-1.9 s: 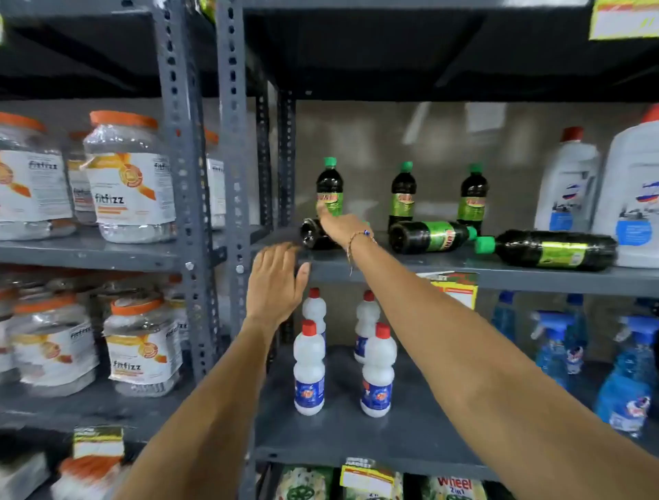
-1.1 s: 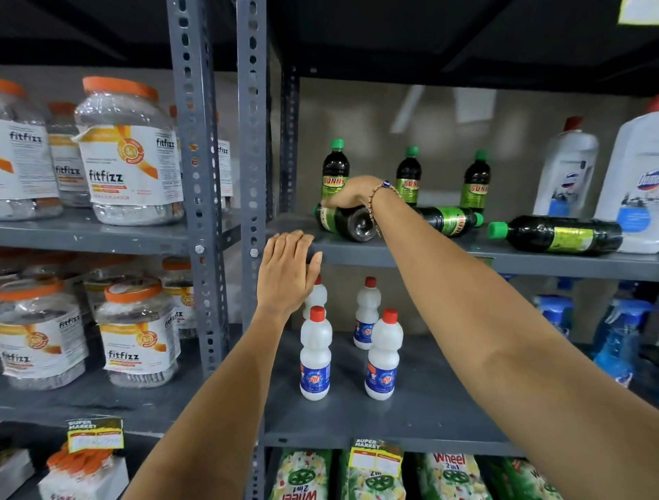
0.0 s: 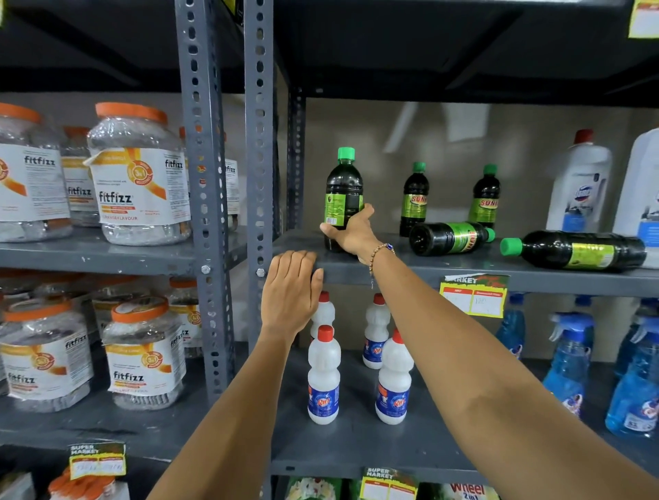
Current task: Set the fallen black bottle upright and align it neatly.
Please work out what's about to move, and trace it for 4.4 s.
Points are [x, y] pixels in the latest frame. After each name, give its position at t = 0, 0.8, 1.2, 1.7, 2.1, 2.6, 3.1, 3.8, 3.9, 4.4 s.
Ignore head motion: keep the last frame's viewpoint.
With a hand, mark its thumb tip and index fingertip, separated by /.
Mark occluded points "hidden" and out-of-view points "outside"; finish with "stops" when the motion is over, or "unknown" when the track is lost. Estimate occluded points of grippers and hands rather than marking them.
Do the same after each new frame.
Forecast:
left hand: [315, 265]/[306, 259] [315, 266]/[306, 259] [315, 267]/[306, 260] [315, 268]/[306, 261] [316, 267]/[308, 260] [325, 251]/[315, 255] [345, 235]/[337, 237] [347, 242]/[331, 233] [347, 243]/[329, 233] [359, 226]/[356, 225]
right hand: [322, 226]/[356, 209] [328, 235]/[360, 221] [323, 240]/[361, 222] [325, 243]/[361, 228] [328, 244]/[360, 231] [345, 248]/[362, 237] [350, 244]/[356, 241] [356, 248]/[356, 242] [356, 248]/[356, 242] [410, 206]/[432, 225]

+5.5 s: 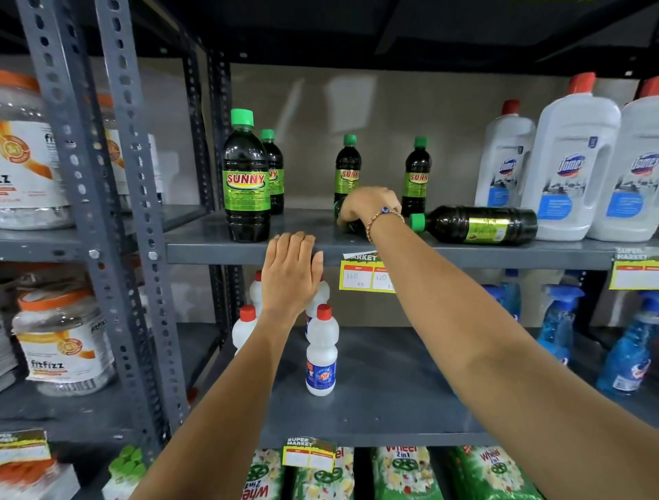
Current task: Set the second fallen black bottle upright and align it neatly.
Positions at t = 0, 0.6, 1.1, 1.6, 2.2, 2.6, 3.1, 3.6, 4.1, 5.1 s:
black bottle with green cap: [357, 219] [359, 181] [354, 181] [355, 181] [355, 181] [354, 180] [354, 181] [353, 182] [352, 183] [358, 183]
left hand: [313, 249]/[304, 241] [315, 249]/[305, 243] [315, 250]/[304, 243] [317, 251]/[307, 244] [315, 250]/[304, 243] [316, 250]/[306, 242] [316, 250]/[306, 243] [324, 205]/[319, 195] [353, 227]/[351, 213] [363, 236]/[344, 214]
right hand: [337, 229]/[358, 214] [334, 194]/[369, 183] [333, 220]/[370, 202] [340, 221]/[369, 206] [341, 225]/[366, 206] [338, 226]/[367, 202] [334, 227]/[365, 204] [356, 218]/[371, 208] [358, 219]/[363, 211] [368, 225]/[370, 217]

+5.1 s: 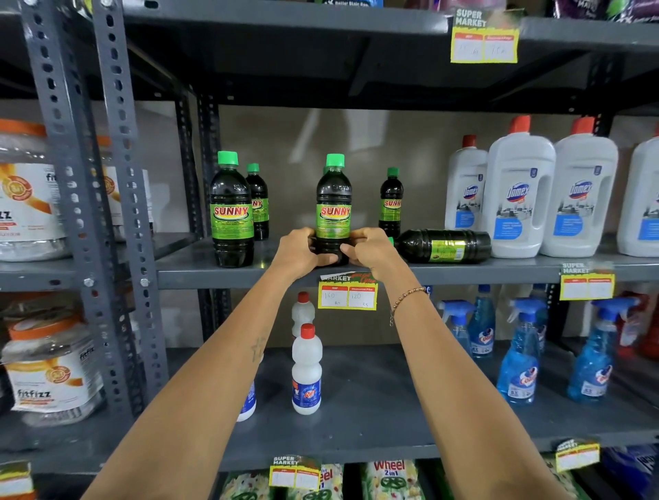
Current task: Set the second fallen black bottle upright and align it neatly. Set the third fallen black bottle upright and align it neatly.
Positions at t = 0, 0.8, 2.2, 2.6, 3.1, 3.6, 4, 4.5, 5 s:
black bottle with green cap: [441, 246] [441, 246] [419, 211] stops
left hand: [337, 259]/[321, 239] [367, 248]/[364, 244] [391, 265]/[376, 269] [393, 266]/[378, 267] [393, 269]/[378, 267] [392, 268]/[377, 266] [393, 268]/[378, 267] [395, 269]/[380, 267] [400, 241]/[388, 242]
right hand: [343, 249]/[345, 242] [406, 220]/[404, 204] [411, 238]/[425, 216] [408, 239]/[431, 223] [405, 244]/[429, 225] [404, 245]/[428, 228] [407, 247]/[425, 233] [408, 251]/[426, 234] [429, 242]/[436, 232]

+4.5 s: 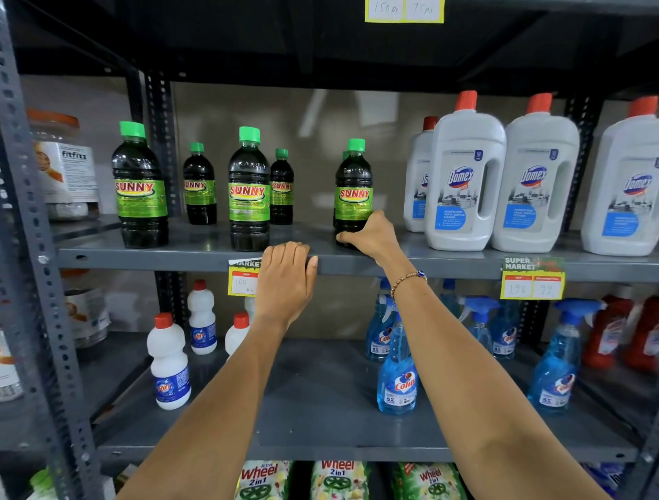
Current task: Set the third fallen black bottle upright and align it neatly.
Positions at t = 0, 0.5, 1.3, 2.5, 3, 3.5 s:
left hand: [313, 256]/[303, 254] [323, 226]/[315, 228] [351, 241]/[341, 235] [245, 227]/[227, 210] [248, 230]/[242, 216] [249, 230]/[245, 218]
right hand: [337, 239]/[364, 221] [359, 229]/[375, 219] [359, 237]/[365, 221] [257, 229]/[273, 218] [254, 234]/[261, 220] [256, 234]/[262, 220]

